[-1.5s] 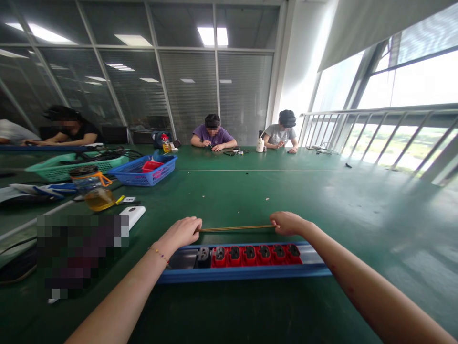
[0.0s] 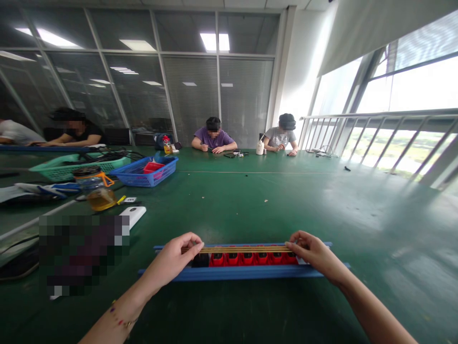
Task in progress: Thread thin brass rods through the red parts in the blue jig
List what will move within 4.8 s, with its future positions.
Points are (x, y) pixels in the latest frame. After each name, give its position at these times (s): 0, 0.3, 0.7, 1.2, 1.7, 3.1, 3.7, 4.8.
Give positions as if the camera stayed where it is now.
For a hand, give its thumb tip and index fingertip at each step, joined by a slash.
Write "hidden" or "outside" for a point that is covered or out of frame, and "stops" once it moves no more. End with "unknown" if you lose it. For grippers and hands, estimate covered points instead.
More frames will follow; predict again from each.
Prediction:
thin brass rod: (245, 247) (245, 247) (242, 246) (233, 222) (235, 223) (240, 228) stops
thin brass rod: (245, 249) (245, 250) (243, 249) (240, 249) (242, 249) (242, 230) stops
thin brass rod: (245, 251) (245, 252) (243, 252) (239, 253) (239, 253) (239, 253) (239, 253) (252, 230)
left hand: (203, 244)/(203, 248) (200, 244)/(202, 247) (198, 245)/(196, 251) (181, 213)/(184, 210) (198, 219)/(198, 221) (205, 231)/(201, 230) (203, 228)/(201, 230) (206, 225)/(201, 230)
right hand: (289, 244)/(290, 246) (289, 242)/(288, 247) (288, 243)/(288, 249) (298, 241)/(295, 239) (301, 246)/(302, 254) (280, 229)/(286, 233) (287, 221)/(285, 222) (296, 223)/(296, 229)

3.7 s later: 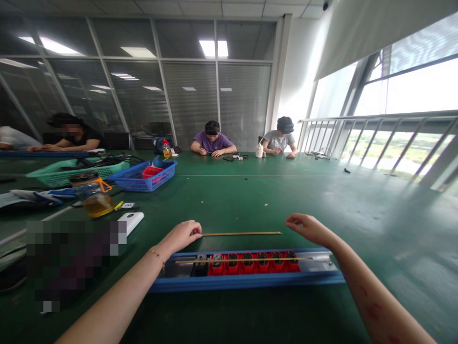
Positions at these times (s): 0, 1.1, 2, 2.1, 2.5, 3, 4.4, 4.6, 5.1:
thin brass rod: (240, 234) (242, 234) (238, 235) (238, 236) (242, 230) (243, 226) (241, 251) stops
thin brass rod: (242, 234) (242, 234) (238, 235) (238, 236) (242, 231) (243, 229) (241, 255) (242, 254) (244, 251)
thin brass rod: (240, 260) (253, 235) (238, 235) (238, 236) (242, 234) (243, 231) (242, 256) (243, 255) (244, 251)
left hand: (203, 234)/(200, 236) (205, 231)/(200, 236) (200, 234)/(203, 237) (197, 235)/(202, 237) (202, 239)/(202, 241) (201, 218)/(198, 230) (202, 245)/(194, 259) (202, 245)/(195, 258) (197, 244)/(197, 248)
right hand: (288, 226)/(286, 227) (298, 229)/(297, 235) (278, 235)/(270, 234) (278, 237)/(271, 235) (283, 229)/(278, 235) (289, 228)/(283, 229) (289, 243)/(298, 252) (292, 244)/(300, 250) (294, 247)/(297, 253)

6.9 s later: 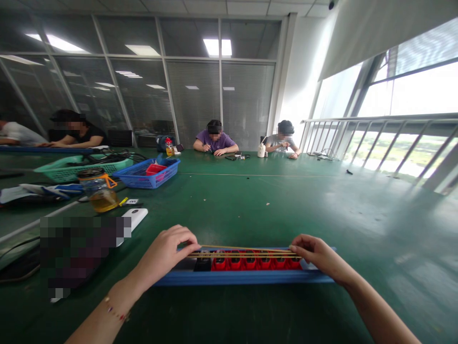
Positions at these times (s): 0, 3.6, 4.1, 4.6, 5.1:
thin brass rod: (245, 247) (246, 229) (246, 229) (241, 231) (232, 234)
thin brass rod: (245, 253) (246, 231) (246, 231) (241, 233) (232, 234)
thin brass rod: (245, 256) (266, 255) (255, 230) (241, 235) (232, 235)
left hand: (199, 245)/(197, 248) (213, 257)/(209, 257) (208, 233)/(207, 239) (207, 238)/(205, 241) (199, 235)/(204, 235)

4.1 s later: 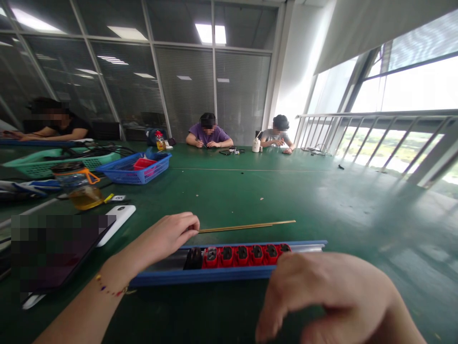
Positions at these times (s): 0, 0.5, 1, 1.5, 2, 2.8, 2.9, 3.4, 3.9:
thin brass rod: (238, 226) (233, 227) (224, 230) (228, 218) (236, 233) (239, 249) (239, 248) (239, 247) (243, 237)
thin brass rod: (238, 227) (233, 229) (224, 230) (228, 219) (236, 235) (239, 251) (239, 250) (240, 249) (244, 249)
thin brass rod: (248, 226) (233, 231) (224, 231) (227, 220) (235, 236) (239, 253) (238, 252) (239, 252) (244, 252)
left hand: (198, 231)/(196, 237) (198, 235)/(196, 238) (189, 232)/(196, 232) (198, 223)/(199, 226) (194, 233)/(190, 243) (193, 248)/(192, 248) (193, 249)/(194, 246) (193, 245)/(194, 247) (194, 245)/(196, 247)
right hand: (289, 317)/(256, 299) (264, 233)/(255, 220) (263, 232)/(257, 230) (259, 214)/(261, 214) (277, 225)/(275, 222) (285, 241)/(286, 242) (285, 241)/(286, 242) (285, 243)/(285, 244) (288, 229)/(285, 229)

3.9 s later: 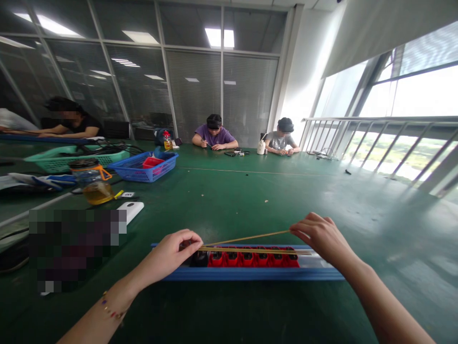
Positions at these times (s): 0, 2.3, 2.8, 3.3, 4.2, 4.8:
thin brass rod: (249, 238) (240, 226) (240, 226) (240, 226) (233, 230) (238, 226)
thin brass rod: (250, 249) (241, 233) (241, 232) (241, 232) (233, 231) (238, 226)
thin brass rod: (252, 252) (252, 252) (255, 251) (253, 241) (233, 232) (238, 227)
left hand: (201, 243)/(203, 246) (203, 232)/(198, 235) (204, 244)/(199, 245) (198, 233)/(197, 238) (196, 230)/(206, 226) (204, 231)/(205, 233)

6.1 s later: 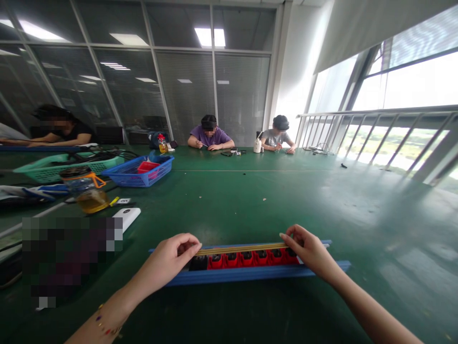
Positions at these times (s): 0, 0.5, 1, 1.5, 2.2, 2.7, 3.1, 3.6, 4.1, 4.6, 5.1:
thin brass rod: (242, 246) (242, 247) (242, 247) (238, 248) (231, 217) (239, 232) stops
thin brass rod: (242, 247) (242, 249) (242, 250) (240, 250) (235, 251) (235, 250) (236, 249) (264, 224) (242, 233) stops
left hand: (200, 245)/(200, 249) (202, 246)/(203, 250) (201, 249)/(206, 250) (194, 248)/(191, 256) (184, 214)/(186, 214) (198, 232)/(199, 233) stops
right hand: (283, 237)/(285, 240) (285, 241)/(286, 243) (286, 240)/(281, 243) (286, 241)/(283, 247) (293, 238)/(293, 236) (289, 245)/(288, 245) (291, 243)/(287, 244) (315, 223)/(310, 228) (278, 231)/(279, 232) (277, 225)/(276, 226) (295, 255)/(294, 250)

